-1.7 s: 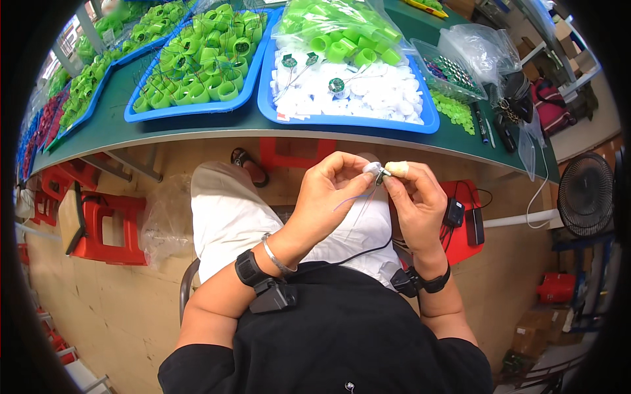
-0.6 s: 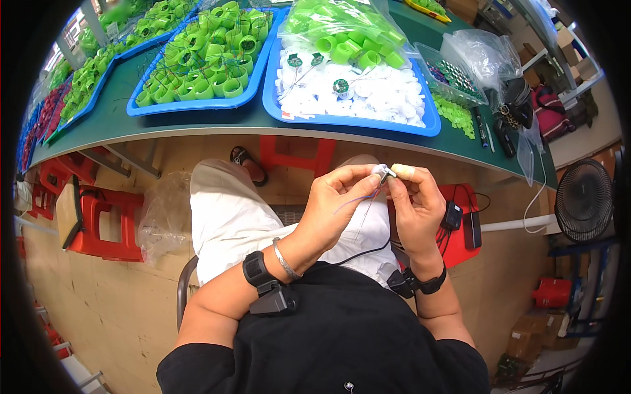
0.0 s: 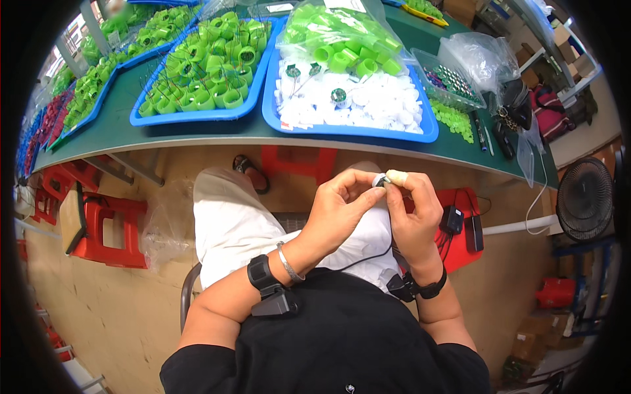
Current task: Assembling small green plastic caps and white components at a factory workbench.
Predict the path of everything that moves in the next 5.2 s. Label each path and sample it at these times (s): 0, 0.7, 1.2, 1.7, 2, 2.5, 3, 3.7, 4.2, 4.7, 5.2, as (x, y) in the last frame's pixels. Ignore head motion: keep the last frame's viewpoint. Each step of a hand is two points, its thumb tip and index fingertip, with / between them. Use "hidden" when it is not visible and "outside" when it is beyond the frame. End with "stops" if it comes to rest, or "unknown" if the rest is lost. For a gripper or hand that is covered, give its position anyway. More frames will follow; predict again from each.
small round circuit board with wires: (383, 181) (408, 179) (407, 170) hidden hidden hidden hidden hidden hidden hidden hidden
white plastic holder: (379, 179) (402, 181) (400, 170) (386, 175) hidden hidden hidden hidden hidden hidden hidden
green plastic cap: hidden hidden (385, 116) (377, 188) (366, 186) (370, 200) (368, 199) (373, 207) (369, 207) (357, 197) (350, 188)
left hand: (382, 192)/(384, 179) (349, 70)/(340, 56) (384, 111)/(378, 100) (375, 203)/(383, 173) (365, 199)/(377, 167) (363, 212)/(385, 183) (376, 213)/(373, 181) (373, 217)/(376, 194) (371, 216)/(378, 193) (367, 208)/(367, 182) (358, 193)/(356, 178)
right hand: (391, 185)/(396, 176) (408, 182)/(408, 166) (408, 176)/(408, 163) (395, 176)/(386, 167) (387, 185)/(378, 174) (384, 195)/(376, 185) (379, 195)/(373, 180) (381, 198)/(365, 178) (383, 199)/(368, 172) (372, 194)/(357, 177) (377, 191)/(368, 169)

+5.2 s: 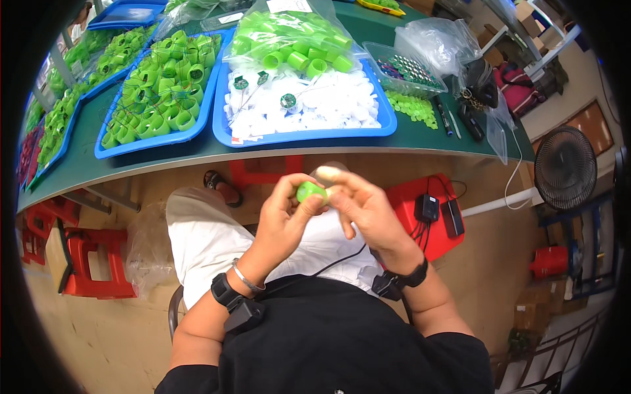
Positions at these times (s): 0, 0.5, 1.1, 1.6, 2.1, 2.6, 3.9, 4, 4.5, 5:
green plastic cap: (311, 193) (325, 202) (321, 204) (327, 205) (331, 214) (330, 212) (321, 212) (321, 208) (327, 210) hidden
left hand: (319, 197)/(315, 182) (333, 218)/(330, 192) (333, 220)/(328, 196) (336, 219)/(332, 194) (341, 227)/(339, 201) (342, 227)/(340, 203) (332, 225)/(329, 203) (332, 220)/(327, 199) (321, 219)/(322, 200) (185, 64)/(166, 39)
right hand: (339, 192)/(328, 171) (416, 118)/(422, 117) (418, 116)/(424, 116) (394, 143)/(386, 149) (338, 204)/(344, 201) (336, 206)/(339, 200) (333, 203)/(334, 201) (337, 200)/(334, 198) (328, 211)/(332, 212) (338, 172)/(343, 158)

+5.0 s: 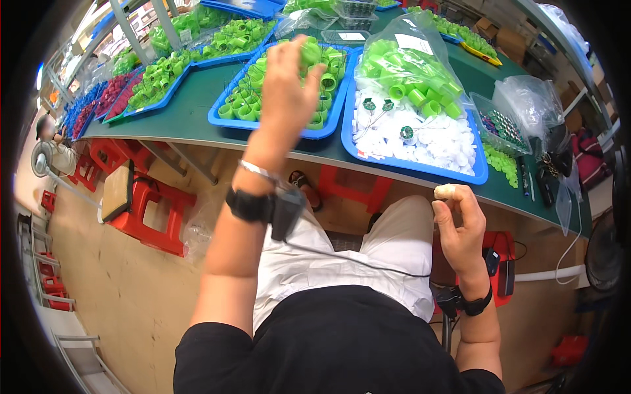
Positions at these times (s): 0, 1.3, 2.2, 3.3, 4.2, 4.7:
wired circuit board in white holder: (406, 133) (440, 130) hidden hidden hidden hidden
green plastic cap: hidden hidden (423, 212) (421, 226) (420, 229) (401, 211)
left hand: (324, 72)/(310, 44) (423, 108)/(419, 92) (432, 229)/(434, 197) (420, 239)/(432, 211) (419, 238)/(428, 216) (404, 218)/(406, 202)
right hand: (435, 204)/(442, 193) (441, 138)/(441, 131) (433, 213)/(428, 204) (431, 218)/(423, 210) (431, 230)/(424, 202) (498, 180)/(497, 174)

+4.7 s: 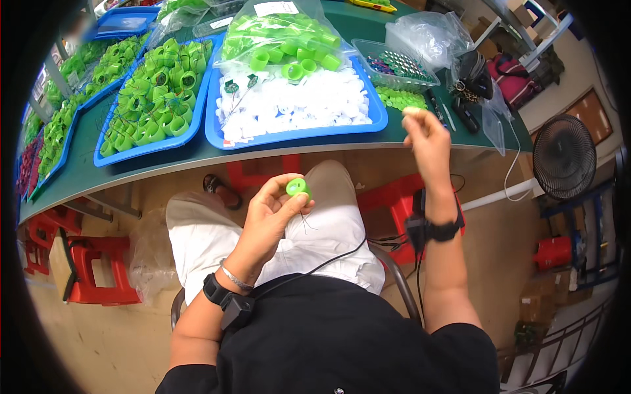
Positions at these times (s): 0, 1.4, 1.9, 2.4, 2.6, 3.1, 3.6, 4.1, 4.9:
green plastic cap: (298, 188) (315, 198) (320, 206) (311, 208) (311, 207) (311, 209) (314, 214) (316, 211) (321, 216)
left hand: (302, 195)/(302, 177) (321, 212)/(318, 188) (327, 218)/(323, 198) (321, 214)/(316, 199) (319, 213)/(312, 200) (323, 217)/(313, 199) (326, 224)/(319, 204) (328, 221)/(321, 200) (328, 226)/(325, 205)
right hand: (404, 121)/(401, 115) (402, 118)/(395, 115) (327, 196)/(327, 192) (324, 207)/(329, 209) (325, 205)/(329, 208) (325, 210)/(325, 202) (329, 215)/(324, 209) (330, 212)/(330, 205) (330, 211)/(337, 207)

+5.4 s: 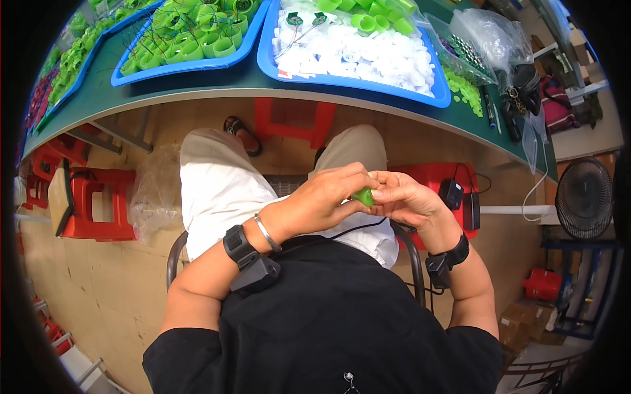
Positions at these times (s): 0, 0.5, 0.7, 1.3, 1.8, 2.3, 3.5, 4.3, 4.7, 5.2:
green plastic cap: (364, 196) (365, 183) (366, 182) (368, 181) (365, 175) (362, 173) (361, 199) (338, 176) (339, 171) (341, 194)
black marker pen: (489, 106) (489, 106) (489, 106) (489, 106) (489, 106) (489, 106) (489, 106) (489, 106) (484, 98) (406, 188)
tiny green plastic button: hidden hidden hidden (372, 176) (371, 169) hidden hidden (341, 171) (340, 167) (341, 189)
left hand: (363, 205)/(377, 186) (367, 196)/(378, 171) (367, 196)/(381, 169) (369, 198)/(382, 168) (367, 192)/(374, 164) (366, 188)/(373, 160) (356, 208)/(375, 185) (355, 191)/(351, 173) (359, 185)/(352, 171) (368, 210)/(346, 202)
right hand: (374, 190)/(365, 185) (376, 173)/(366, 169) (378, 172)/(367, 170) (381, 171)/(368, 170) (377, 171)/(383, 162) (381, 174)/(383, 170) (371, 193)/(363, 186) (490, 115)/(492, 112) (494, 114)/(496, 106) (427, 194)/(426, 175)

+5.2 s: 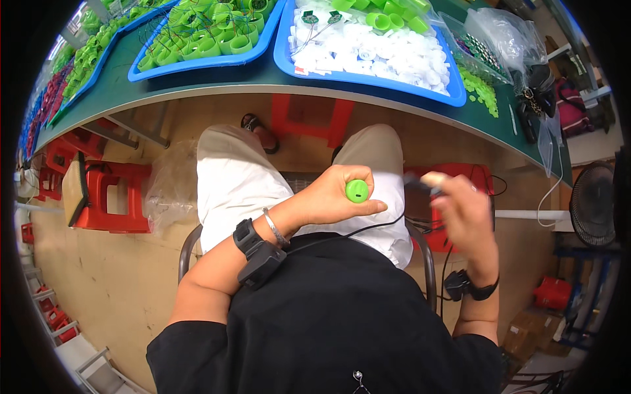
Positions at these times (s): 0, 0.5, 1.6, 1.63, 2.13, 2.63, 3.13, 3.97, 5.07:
green plastic cap: (357, 191) (359, 205) (372, 187) (374, 187) (362, 181) (357, 186) hidden hidden hidden
black marker pen: (422, 186) (385, 210) (520, 110) (519, 111) (503, 101) hidden hidden hidden hidden
small round circuit board with wires: (334, 17) (334, 17) (334, 17) (334, 17) (334, 17) (334, 17) (334, 17) (333, 15) (450, 62)
tiny green plastic button: (357, 186) (363, 202) (377, 185) (378, 184) hidden hidden hidden hidden hidden
left hand: (384, 208)/(362, 200) (377, 223)/(364, 213) (381, 207)/(381, 192) (383, 205)/(384, 191) (376, 198)/(376, 180) (362, 197)/(360, 183) outside outside (393, 29)/(385, 25)
right hand: (442, 194)/(442, 175) (405, 223)/(399, 197) (514, 118)/(521, 106) (513, 116)/(519, 106) (384, 179)/(387, 175) (364, 188)/(371, 186) (446, 393)/(316, 380) (344, 26)/(346, 19) (455, 65)/(449, 48)

